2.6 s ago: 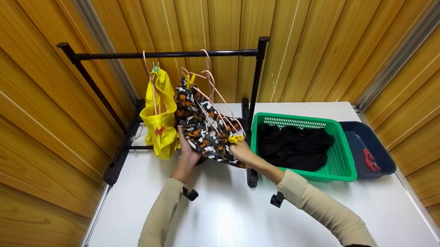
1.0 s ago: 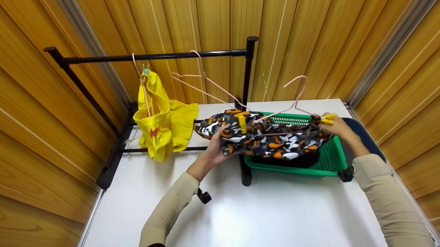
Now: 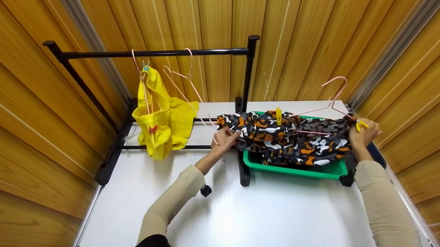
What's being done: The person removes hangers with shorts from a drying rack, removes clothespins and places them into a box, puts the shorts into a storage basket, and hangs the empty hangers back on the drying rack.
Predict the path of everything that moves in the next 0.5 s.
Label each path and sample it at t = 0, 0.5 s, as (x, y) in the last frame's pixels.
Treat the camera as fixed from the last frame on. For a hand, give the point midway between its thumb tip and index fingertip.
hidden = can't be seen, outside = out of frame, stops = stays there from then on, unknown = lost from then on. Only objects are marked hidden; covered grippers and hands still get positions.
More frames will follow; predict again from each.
pink wire hanger: (323, 114) (310, 115)
yellow clothespin: (361, 125) (347, 122)
yellow clothespin: (278, 116) (265, 121)
right hand: (362, 123) (348, 121)

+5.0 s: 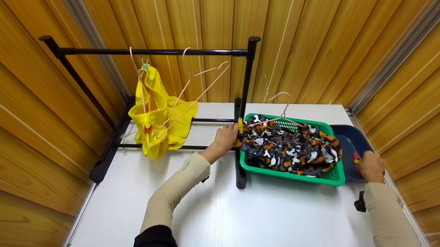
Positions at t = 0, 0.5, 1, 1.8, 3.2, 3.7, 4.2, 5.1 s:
yellow clothespin: (241, 126) (241, 126) (241, 126) (242, 127) (246, 127) (287, 135) (348, 125) (355, 152)
right hand: (371, 164) (368, 160) (321, 140) (245, 128) (249, 127) (287, 133) (349, 127) (366, 156)

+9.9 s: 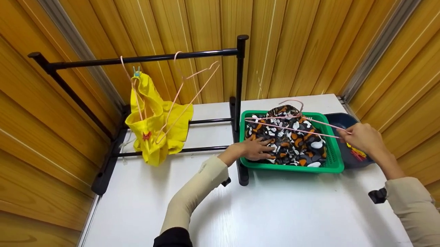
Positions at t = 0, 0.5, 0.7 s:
pink wire hanger: (299, 123) (278, 118) (267, 115)
left hand: (277, 154) (214, 80) (181, 54)
right hand: (344, 138) (319, 139) (302, 137)

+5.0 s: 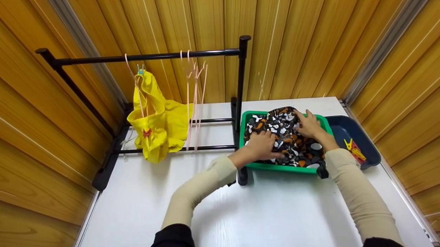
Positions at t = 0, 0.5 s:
left hand: (280, 148) (261, 117)
right hand: (298, 121) (313, 119)

